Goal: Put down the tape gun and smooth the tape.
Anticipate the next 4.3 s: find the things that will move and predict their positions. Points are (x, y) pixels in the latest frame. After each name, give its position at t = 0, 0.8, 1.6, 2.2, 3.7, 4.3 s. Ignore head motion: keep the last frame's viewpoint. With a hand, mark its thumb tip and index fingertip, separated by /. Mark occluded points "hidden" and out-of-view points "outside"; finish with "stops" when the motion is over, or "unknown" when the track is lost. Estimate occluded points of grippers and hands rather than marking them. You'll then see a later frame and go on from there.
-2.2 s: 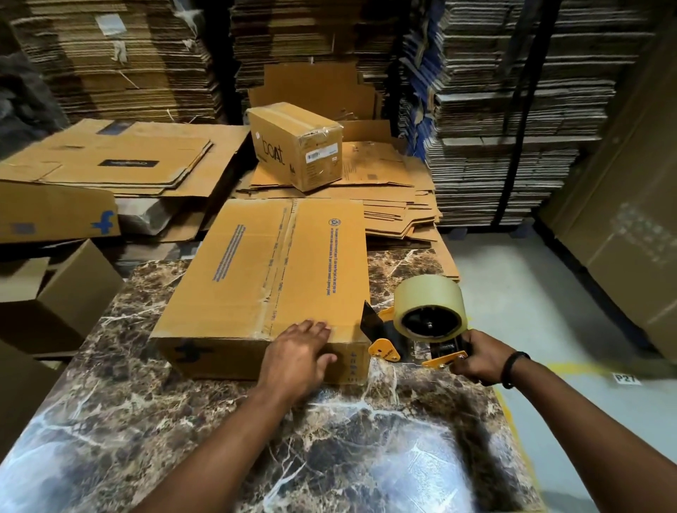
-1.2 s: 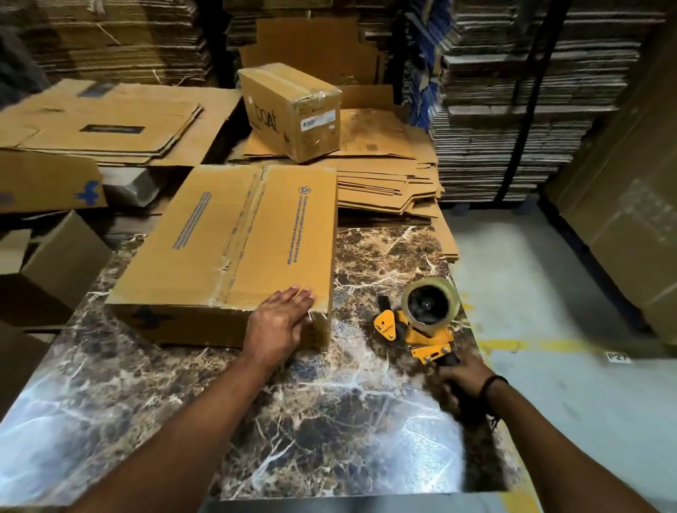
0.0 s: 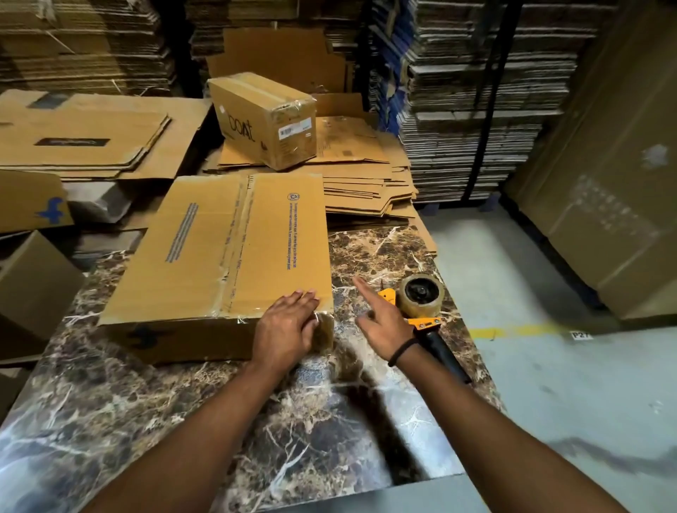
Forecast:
left hand: (314, 326)/(315, 298) (286, 329)/(291, 294) (194, 336)/(188, 300) (98, 318)/(85, 310) (117, 332)/(103, 311) (111, 331)/(110, 303)
right hand: (356, 317)/(354, 276) (318, 322)/(316, 297) (211, 341)/(211, 303) (189, 340)/(191, 303) (140, 352)/(122, 319) (174, 366)/(160, 326)

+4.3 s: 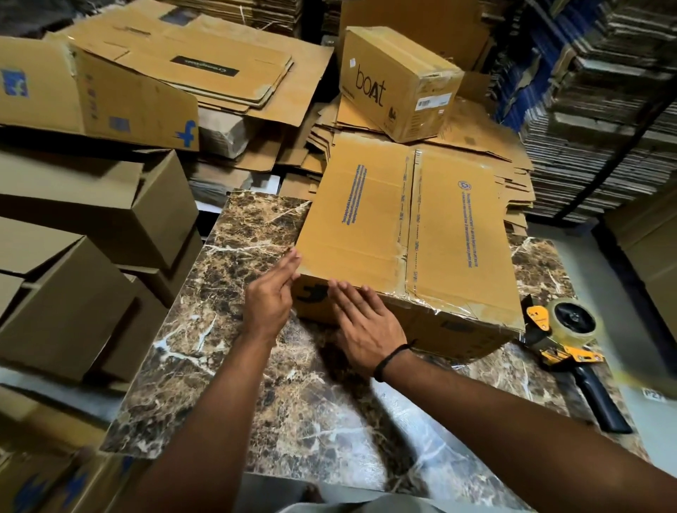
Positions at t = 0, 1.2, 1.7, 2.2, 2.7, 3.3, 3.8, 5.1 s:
left hand: (286, 279)/(295, 252) (350, 295)/(365, 273) (402, 305)/(390, 282) (421, 305)/(401, 284) (435, 310)/(420, 288) (457, 316)/(445, 295) (464, 326)/(484, 304) (374, 276)/(350, 247)
right hand: (336, 329)/(332, 287) (382, 345)/(387, 304) (406, 373)/(426, 337) (447, 304)/(453, 299) (456, 315)/(452, 298) (487, 324)/(488, 300) (511, 329)/(501, 290) (492, 322)/(498, 291)

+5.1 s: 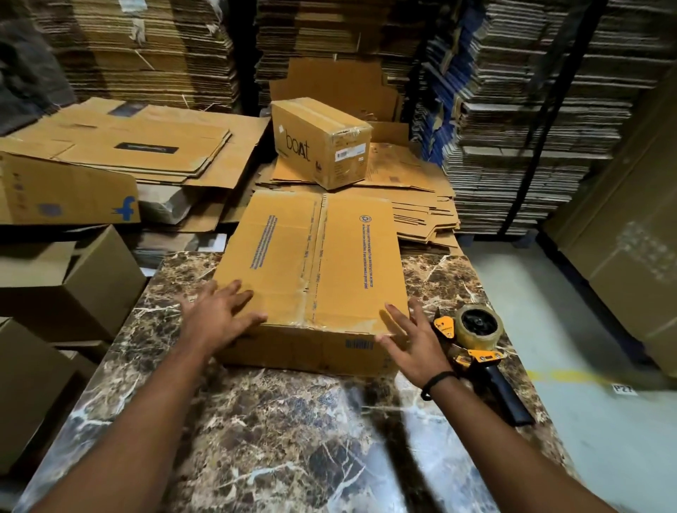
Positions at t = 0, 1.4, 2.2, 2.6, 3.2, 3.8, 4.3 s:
left hand: (266, 312)/(251, 289) (308, 246)/(312, 228) (317, 210)/(314, 199) (309, 203)/(305, 187) (299, 207)/(286, 190) (314, 299)/(313, 265) (294, 365)/(301, 346)
right hand: (378, 336)/(383, 307) (315, 255)/(319, 239) (324, 210)/(323, 202) (338, 197)/(339, 191) (364, 208)/(371, 201) (319, 277)/(319, 257) (338, 369)/(331, 347)

